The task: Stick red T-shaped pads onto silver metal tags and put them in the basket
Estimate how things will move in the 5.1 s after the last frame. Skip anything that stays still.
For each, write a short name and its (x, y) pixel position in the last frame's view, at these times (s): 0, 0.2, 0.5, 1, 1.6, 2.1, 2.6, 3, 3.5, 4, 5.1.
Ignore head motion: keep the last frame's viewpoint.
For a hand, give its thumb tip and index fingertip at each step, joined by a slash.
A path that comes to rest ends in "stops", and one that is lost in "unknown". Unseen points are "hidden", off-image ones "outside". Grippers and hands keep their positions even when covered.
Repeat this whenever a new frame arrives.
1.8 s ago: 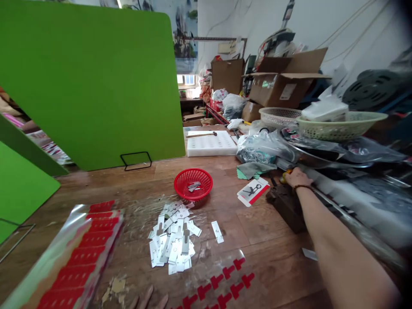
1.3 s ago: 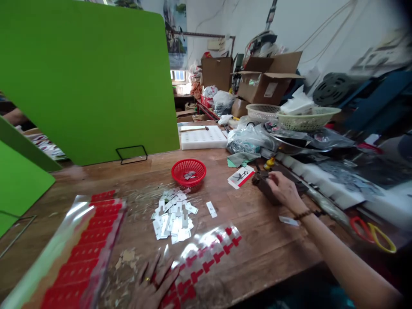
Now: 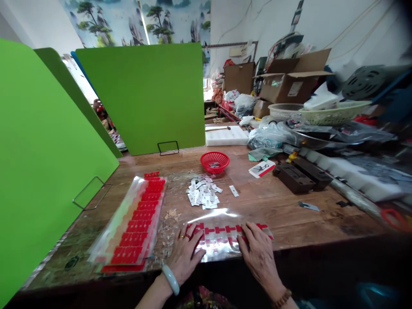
clear sheet of red T-shaped pads: (225, 239) (226, 238) (225, 239) (223, 238) (224, 237) (224, 237) (217, 237) (215, 235) (210, 232) stops
stack of red pad sheets: (132, 225) (132, 225) (132, 225) (132, 225) (140, 225) (134, 222) (120, 212) stops
left hand: (201, 248)/(203, 232) (200, 248)/(203, 232) (200, 248)/(203, 231) (200, 247)/(202, 230) (175, 228)/(179, 216) (150, 226)/(163, 212) (158, 215)/(162, 209) (190, 231)/(193, 219) (184, 230)/(187, 220) (182, 227)/(185, 217) (181, 232)/(184, 219)
right hand: (241, 239)/(240, 228) (242, 238)/(241, 227) (241, 238)/(242, 226) (240, 236)/(242, 226) (241, 240)/(245, 226) (243, 239)/(245, 228) (244, 234)/(245, 224) (237, 225)/(235, 217) (240, 216)/(240, 208) (240, 205)/(238, 197) (239, 204)/(238, 195)

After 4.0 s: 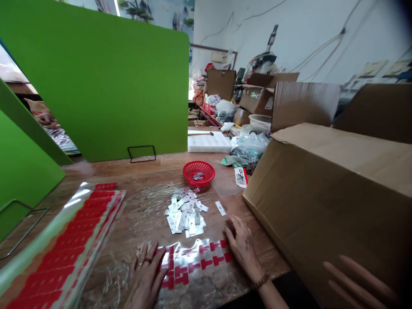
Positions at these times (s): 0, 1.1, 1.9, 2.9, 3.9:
clear sheet of red T-shaped pads: (195, 266) (195, 275) (192, 283) (200, 259) (200, 259)
left hand: (159, 265)/(164, 249) (158, 279)/(162, 258) (165, 294)/(172, 270) (159, 279)/(165, 261) (175, 286)/(182, 267)
right hand: (230, 228)/(227, 218) (230, 229)/(227, 217) (228, 250)/(225, 236) (222, 207)/(221, 206) (222, 207)/(219, 206)

